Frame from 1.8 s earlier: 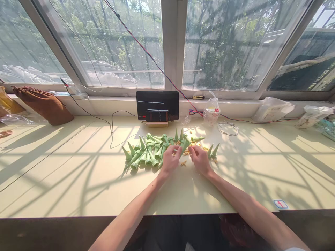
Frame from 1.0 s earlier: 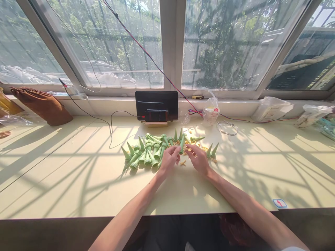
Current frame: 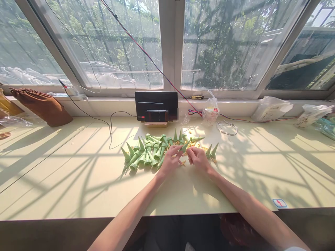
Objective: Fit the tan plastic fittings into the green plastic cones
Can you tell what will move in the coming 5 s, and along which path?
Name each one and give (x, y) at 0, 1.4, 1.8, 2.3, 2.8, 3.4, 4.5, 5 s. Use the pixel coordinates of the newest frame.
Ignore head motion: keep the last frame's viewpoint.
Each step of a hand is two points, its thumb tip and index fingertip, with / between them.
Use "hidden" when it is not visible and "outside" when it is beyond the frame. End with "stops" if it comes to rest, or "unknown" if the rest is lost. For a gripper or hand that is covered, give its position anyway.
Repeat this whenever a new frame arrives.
green plastic cone: (185, 147) (180, 155) (180, 156) (180, 155) (180, 156) stops
left hand: (184, 151)/(185, 146) (183, 148)/(183, 152) (184, 149)/(184, 151) (183, 148)/(184, 150) (184, 149)/(183, 154) stops
right hand: (187, 149)/(189, 157) (186, 151)/(184, 152) (185, 150)/(187, 157) (186, 148)/(189, 157) (184, 151)/(186, 158) stops

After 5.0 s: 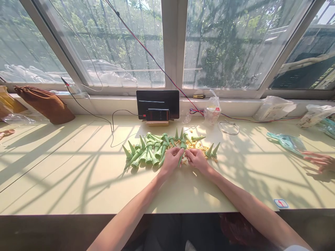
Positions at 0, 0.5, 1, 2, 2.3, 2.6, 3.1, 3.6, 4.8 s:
green plastic cone: (181, 157) (181, 157) (180, 156) (180, 156) (180, 156) (180, 156) (181, 157) (178, 148) (181, 146)
left hand: (186, 149)/(184, 155) (186, 149)/(184, 154) (186, 149)/(185, 155) (186, 149)/(185, 155) (186, 150)/(186, 155) (186, 149)/(185, 155) (185, 148)/(184, 156) (181, 149)/(179, 157) (181, 154)/(182, 151)
right hand: (185, 150)/(188, 158) (185, 149)/(188, 158) (186, 149)/(188, 159) (186, 150)/(189, 160) (186, 150)/(189, 160) (186, 150)/(189, 160) (186, 148)/(188, 158) (188, 148)/(189, 155) (191, 147)/(191, 149)

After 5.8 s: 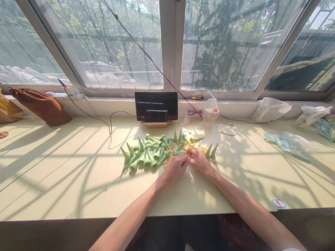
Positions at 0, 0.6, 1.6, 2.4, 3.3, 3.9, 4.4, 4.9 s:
green plastic cone: (178, 148) (178, 148) hidden hidden (179, 148) (179, 147) (178, 148) (177, 155)
tan plastic fitting: (188, 155) (186, 153) (185, 150) (185, 150) (192, 147) stops
left hand: (187, 160)/(187, 167) (183, 155)/(183, 164) (185, 152)/(185, 155) (183, 150)/(183, 156) (179, 153)/(178, 150) (180, 155)/(179, 152) (181, 151)/(180, 148) (181, 146)/(182, 147)
right hand: (187, 157)/(186, 156) (187, 152)/(187, 154) (187, 148)/(188, 150) (189, 146)/(189, 151) (192, 143)/(193, 147) stops

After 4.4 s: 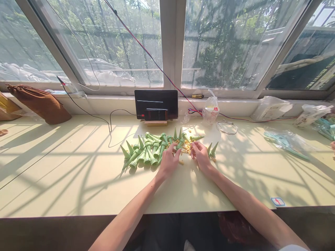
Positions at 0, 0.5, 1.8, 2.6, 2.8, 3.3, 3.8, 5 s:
green plastic cone: (178, 146) (177, 153) (179, 156) (182, 157) (182, 157) (178, 156) stops
tan plastic fitting: (192, 146) (192, 146) (183, 148) stops
right hand: (191, 142)/(192, 147) (192, 142)/(192, 147) (185, 149)/(184, 153) (185, 150)/(189, 159) (185, 149)/(190, 159) (185, 148)/(185, 154) (188, 146)/(187, 146) (186, 147)/(185, 147)

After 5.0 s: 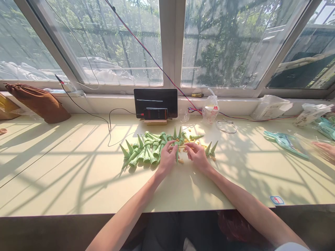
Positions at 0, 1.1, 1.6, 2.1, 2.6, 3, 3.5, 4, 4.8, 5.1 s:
green plastic cone: (177, 153) (179, 153) (178, 154) (177, 155) (177, 155) (177, 155) (178, 154) (178, 146) stops
left hand: (179, 144)/(177, 142) (180, 143)/(178, 143) (181, 144)/(178, 144) (179, 144)/(177, 144) (180, 144)/(177, 143) (180, 144)/(177, 144) (180, 144)/(178, 143) (184, 147)/(179, 143) (185, 149)/(180, 143) (186, 150)/(180, 144)
right hand: (186, 146)/(185, 146) (185, 147)/(185, 148) (184, 149)/(184, 149) (184, 149)/(183, 148) (184, 149)/(184, 149) (184, 149)/(184, 148) (185, 148)/(184, 150) (186, 147)/(186, 153) (184, 148)/(184, 152) (184, 147)/(186, 155)

